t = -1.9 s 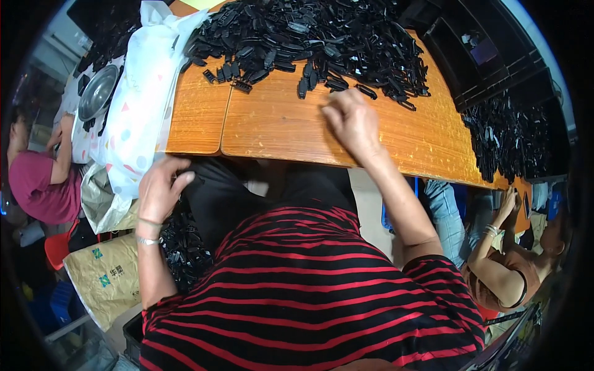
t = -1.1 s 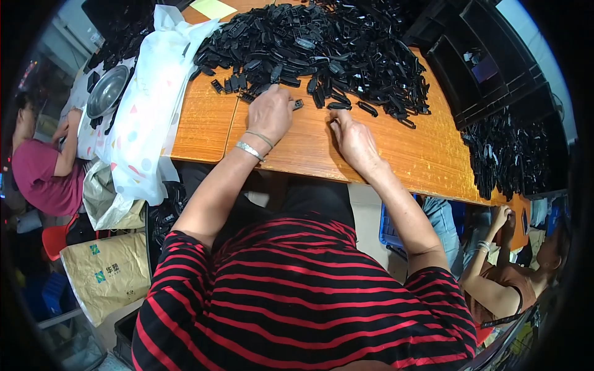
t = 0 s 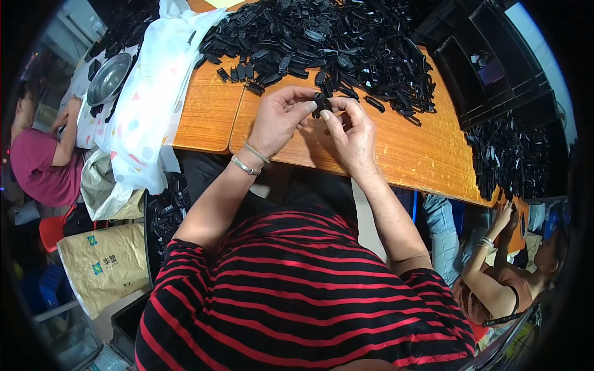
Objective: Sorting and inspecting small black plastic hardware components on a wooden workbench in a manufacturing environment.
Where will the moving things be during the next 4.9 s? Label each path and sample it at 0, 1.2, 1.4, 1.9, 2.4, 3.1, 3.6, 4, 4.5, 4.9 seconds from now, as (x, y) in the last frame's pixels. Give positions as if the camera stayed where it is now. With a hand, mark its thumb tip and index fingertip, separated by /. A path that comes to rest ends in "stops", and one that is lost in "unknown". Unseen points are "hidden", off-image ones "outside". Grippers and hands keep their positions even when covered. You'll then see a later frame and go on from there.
black plastic clip body: (327, 88) (327, 88) (327, 88) (322, 92) (318, 96) (325, 104) (311, 129) hidden hidden hidden
black plastic loop piece: (346, 99) (346, 99) (346, 97) (350, 112) (339, 104) (333, 110) hidden hidden hidden hidden
black plastic clip body: hidden hidden hidden hidden (336, 84) (336, 84) (336, 84) (336, 84) (336, 84) (319, 104)
black plastic loop piece: hidden hidden hidden hidden hidden hidden hidden hidden (328, 89) (341, 122)
left hand: (313, 103)/(316, 94) (205, 169)/(202, 161) (263, 112)/(263, 103) (330, 90)/(316, 87) (318, 97)/(317, 91) (325, 114)/(328, 100) (310, 108)/(317, 124) (200, 176)/(195, 174) (250, 128)/(249, 120) (313, 100)/(319, 94)
right hand: (324, 112)/(329, 102) (302, 129)/(307, 118) (339, 98)/(348, 91) (347, 115)/(357, 106) (336, 113)/(342, 105) (330, 119)/(333, 108) (296, 135)/(309, 112) (313, 101)/(321, 88) (329, 96)/(334, 82) (336, 126)/(342, 112)

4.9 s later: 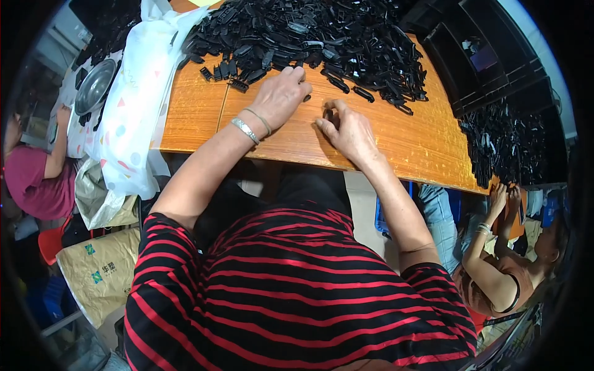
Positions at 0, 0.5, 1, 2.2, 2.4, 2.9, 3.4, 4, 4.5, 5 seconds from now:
black plastic clip body: (306, 97) (286, 95) (299, 94) (263, 135) hidden hidden hidden hidden hidden hidden
black plastic loop piece: (329, 115) (319, 113) (311, 97) hidden hidden hidden hidden hidden hidden hidden
black plastic clip body: (239, 85) (239, 85) (239, 85) (239, 85) (239, 85) (239, 85) (240, 90) (269, 98) (266, 113) hidden
black plastic loop piece: (338, 83) (338, 83) (338, 83) (338, 83) (338, 83) (323, 97) (294, 109) (278, 99) (274, 120) hidden
left hand: (300, 94)/(306, 87) (300, 102)/(291, 91) (301, 102)/(302, 90) (257, 110)/(268, 131) (197, 169)/(196, 177) (231, 97)/(233, 84) (241, 94)/(241, 80) (267, 100)/(269, 92) (269, 114)/(272, 105) (223, 132)/(230, 148)
right hand: (325, 119)/(330, 105) (327, 119)/(323, 108) (309, 105)/(313, 94) (260, 145)/(270, 117) (299, 118)/(306, 100) (324, 102)/(334, 94) (299, 116)/(307, 111) (283, 107)/(285, 93) (272, 127)/(280, 109) (228, 161)/(231, 127)

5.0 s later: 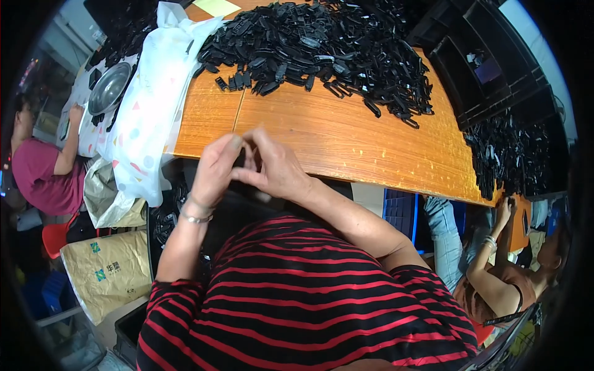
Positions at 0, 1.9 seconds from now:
left hand: (237, 140)/(244, 156) (281, 119)/(281, 111)
right hand: (241, 169)/(245, 136) (325, 129)/(330, 116)

